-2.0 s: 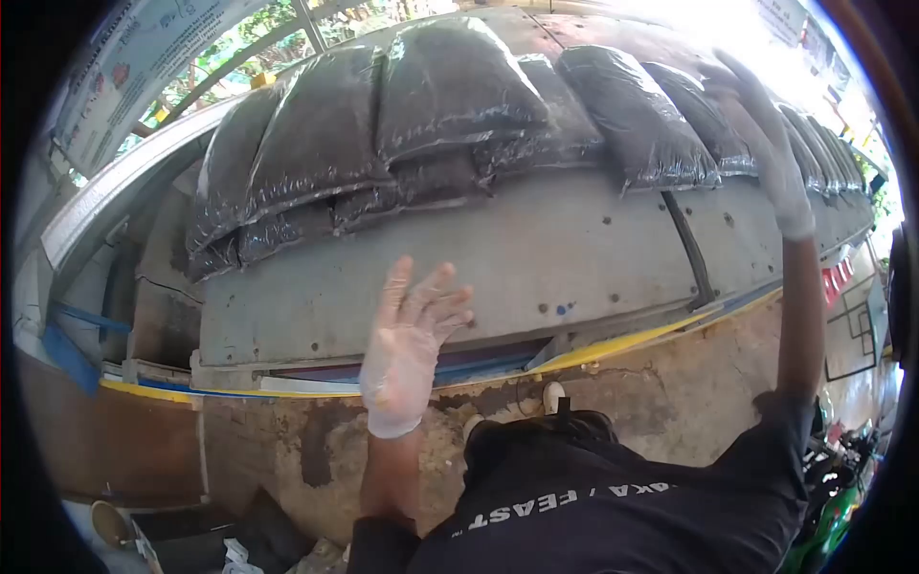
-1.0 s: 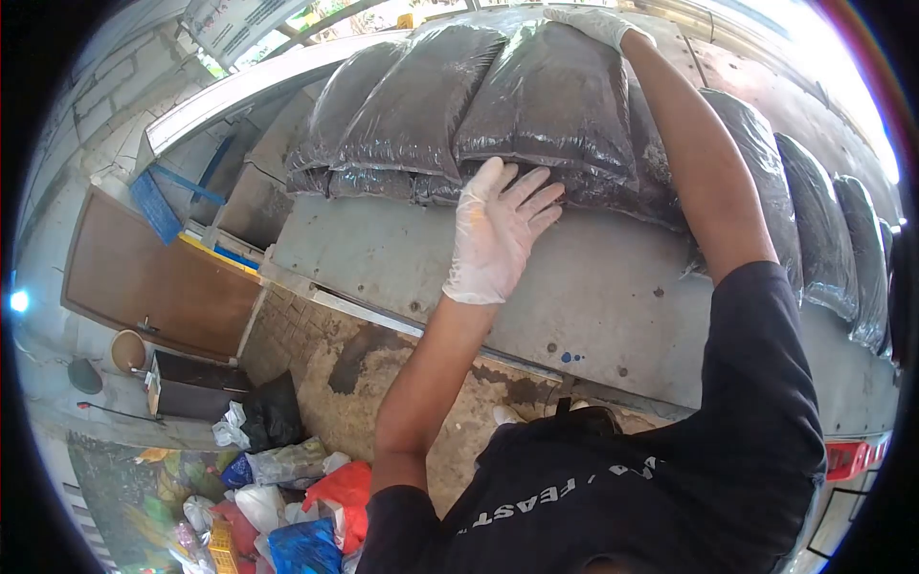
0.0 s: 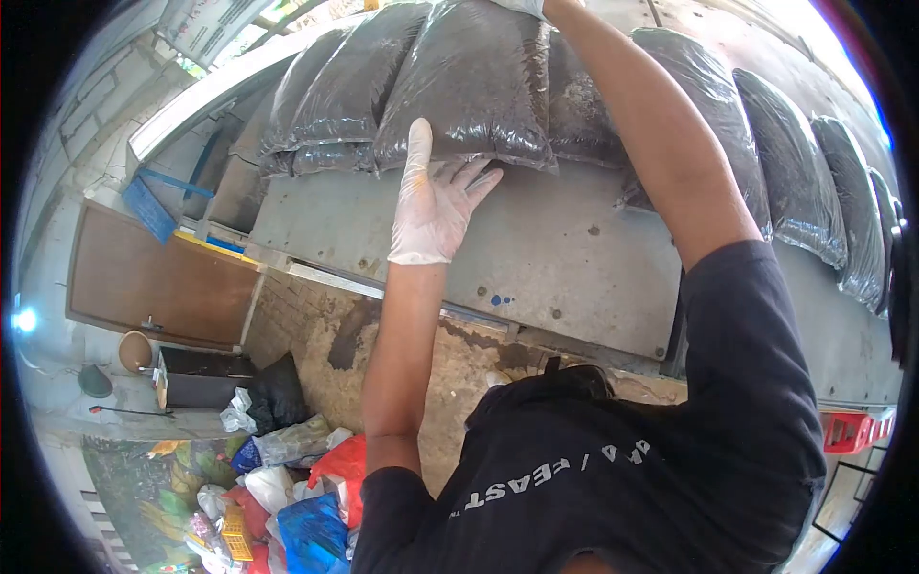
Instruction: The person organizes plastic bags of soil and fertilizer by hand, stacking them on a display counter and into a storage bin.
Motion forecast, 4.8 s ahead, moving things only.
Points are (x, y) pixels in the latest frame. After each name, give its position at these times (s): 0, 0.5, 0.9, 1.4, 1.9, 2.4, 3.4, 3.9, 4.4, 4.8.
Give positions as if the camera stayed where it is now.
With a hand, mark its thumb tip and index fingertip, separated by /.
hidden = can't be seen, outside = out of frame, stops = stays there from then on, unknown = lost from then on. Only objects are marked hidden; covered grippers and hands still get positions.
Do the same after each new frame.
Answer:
dark plastic bag of soil: (468, 83) (458, 117) (312, 311) (285, 449) (291, 467) (217, 411) (256, 258) (289, 203) (313, 169) (334, 182)
left hand: (418, 124)/(442, 156) (390, 154)/(448, 143) (301, 343)/(331, 300) (265, 476)/(279, 459) (268, 499)/(277, 489) (203, 420)/(211, 415) (228, 275)/(237, 267) (203, 248)/(207, 249) (210, 243)/(202, 239) (221, 238)/(214, 230)
right hand: outside (472, 11)/outside (295, 101)/(349, 81) (263, 442)/(275, 419) (262, 416)/(268, 418) (191, 325)/(188, 338) (254, 260)/(261, 256) (284, 201)/(288, 198) (315, 155)/(328, 148) (332, 179)/(338, 179)

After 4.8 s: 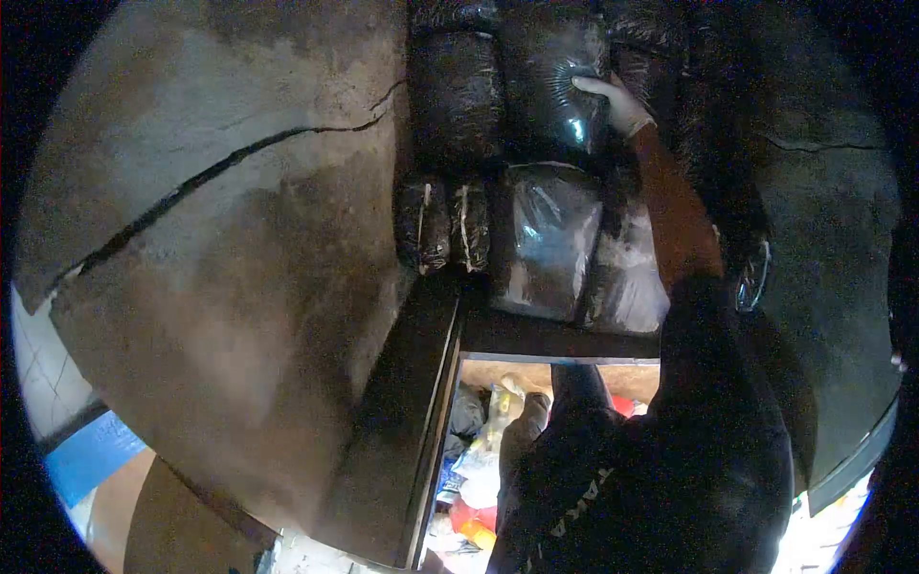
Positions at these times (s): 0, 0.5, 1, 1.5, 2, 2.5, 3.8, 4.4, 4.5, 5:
dark plastic bag of soil: (553, 79) (554, 87) (557, 90) (555, 91) (552, 94) (553, 95) stops
left hand: (389, 498)/(346, 510) (401, 497)/(355, 505) (423, 508)/(380, 512) (444, 495)/(403, 494) (460, 501)/(422, 497) (465, 508)/(432, 503) (478, 512)/(458, 502) (472, 504)/(456, 491) (475, 512)/(461, 500) (590, 192)/(584, 179)
right hand: (577, 80)/(572, 71) (584, 76)/(588, 58) (519, 40)/(537, 9) (524, 40)/(542, 19) (522, 40)/(533, 22) (520, 33)/(527, 11) (506, 38)/(500, 0) (509, 32)/(503, 3) (512, 34)/(507, 3) (556, 42)/(568, 15)

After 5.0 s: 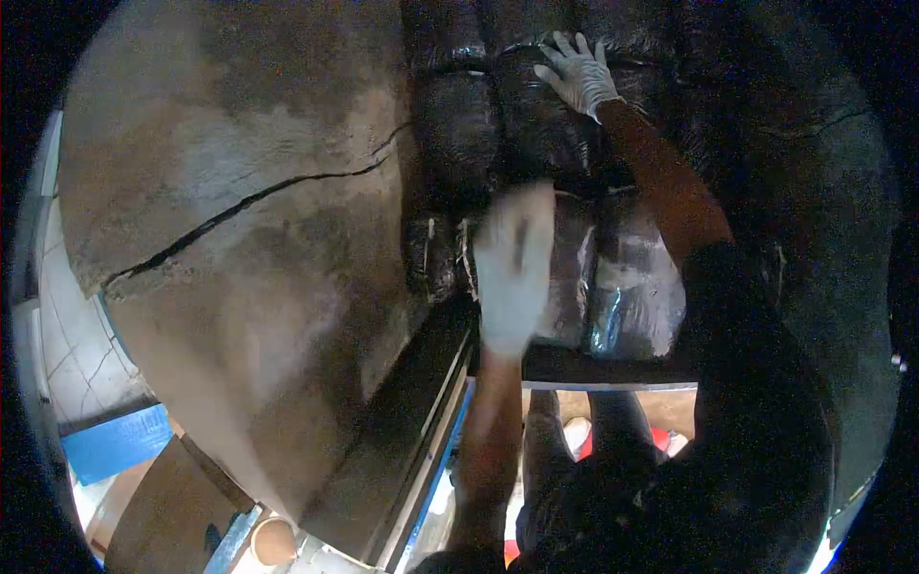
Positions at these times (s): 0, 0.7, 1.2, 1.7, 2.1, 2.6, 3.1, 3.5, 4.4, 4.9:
left hand: (540, 213)/(542, 201) (540, 37)/(504, 10) (540, 32)/(504, 8) stops
right hand: (537, 70)/(547, 41) (549, 67)/(549, 44) (547, 66)/(546, 38) (550, 64)/(545, 36) (547, 65)/(544, 36) (545, 61)/(543, 30) (546, 63)/(545, 32) (547, 62)/(542, 32) (614, 445)/(647, 403) (688, 474)/(695, 459)

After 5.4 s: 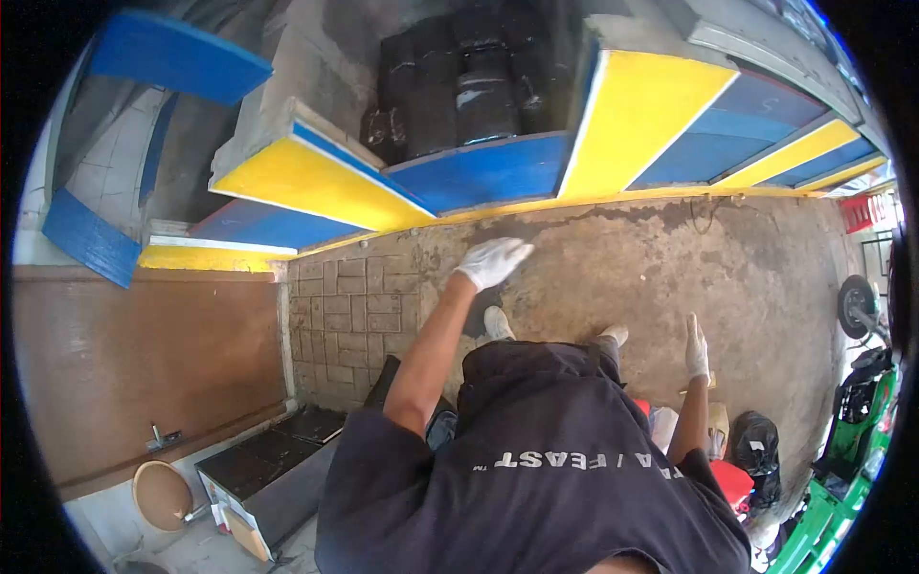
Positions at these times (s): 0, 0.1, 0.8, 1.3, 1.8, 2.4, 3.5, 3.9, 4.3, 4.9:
left hand: (527, 254)/(520, 249) (591, 251)/(587, 241) (592, 236)/(567, 227) (813, 211)/(799, 208) (858, 172)/(849, 172) unknown
right hand: (687, 327)/(690, 317) (700, 358)/(705, 344) (774, 384)/(772, 379) (858, 297)/(854, 294) unknown

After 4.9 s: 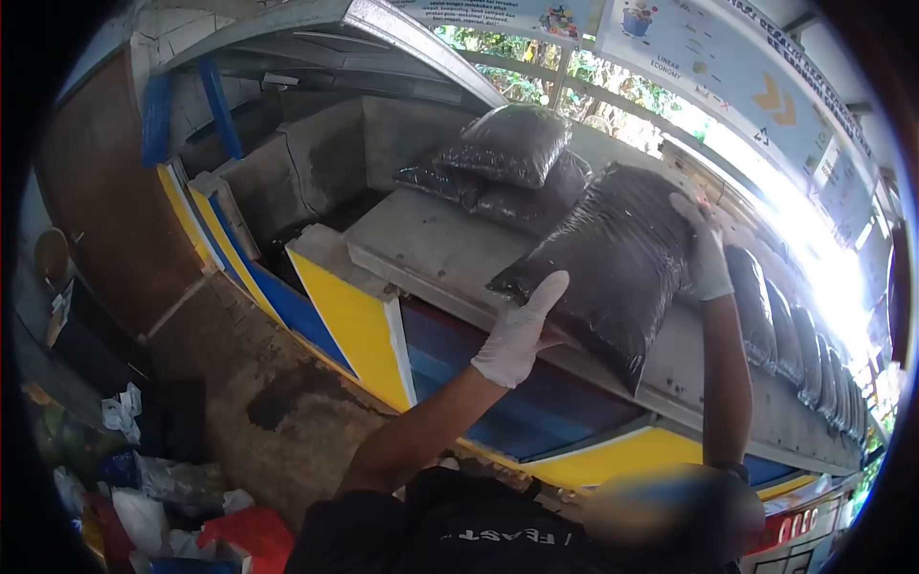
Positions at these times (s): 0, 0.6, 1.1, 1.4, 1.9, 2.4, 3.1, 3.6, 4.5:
dark plastic bag of soil: (610, 270) (650, 498) (496, 523) (309, 473) (193, 408) (192, 306) (269, 247) (318, 218) (383, 243)
left hand: (564, 278)/(562, 274) outside/(563, 547) outside/(410, 558) (275, 555)/(248, 513) (161, 463)/(155, 441) (161, 327)/(155, 324) (226, 243)/(233, 238) (240, 246)/(246, 251) (212, 189)/(225, 206)
right hand: (681, 197)/(673, 192) (749, 464)/(731, 419) (615, 511)/(585, 473) (385, 449)/(348, 421) (213, 350)/(200, 350) (215, 249)/(213, 255) (282, 223)/(283, 227) (322, 206)/(332, 209) (394, 231)/(397, 230)

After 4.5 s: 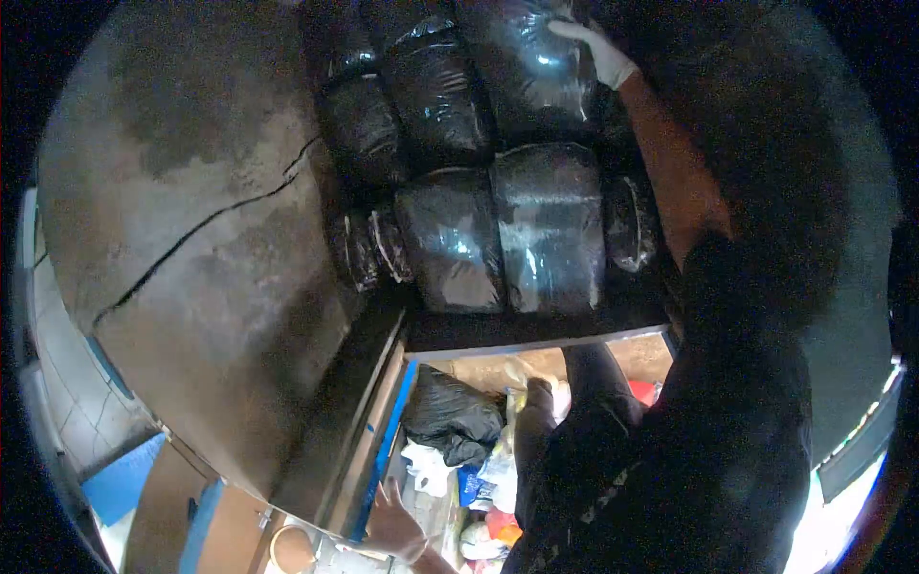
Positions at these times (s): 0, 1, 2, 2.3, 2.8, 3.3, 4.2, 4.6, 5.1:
dark plastic bag of soil: (531, 65) (534, 68) (528, 78) (530, 81) (529, 87) (522, 85) (539, 87) stops
left hand: (340, 543)/(346, 486) (335, 535)/(338, 481) (401, 504)/(401, 476) (487, 354)/(486, 344) (493, 17)/(483, 24) (489, 19)/(476, 24) (503, 19)/(487, 21) (506, 11)/(473, 2) (505, 11)/outside
right hand: (560, 36)/(545, 22) (488, 38)/outside (486, 34)/(484, 13) (491, 36)/(494, 11) (496, 23)/(495, 18) (495, 22)/(504, 20) (530, 23)/(542, 16) (531, 13)/(550, 11) (530, 11)/(550, 10)

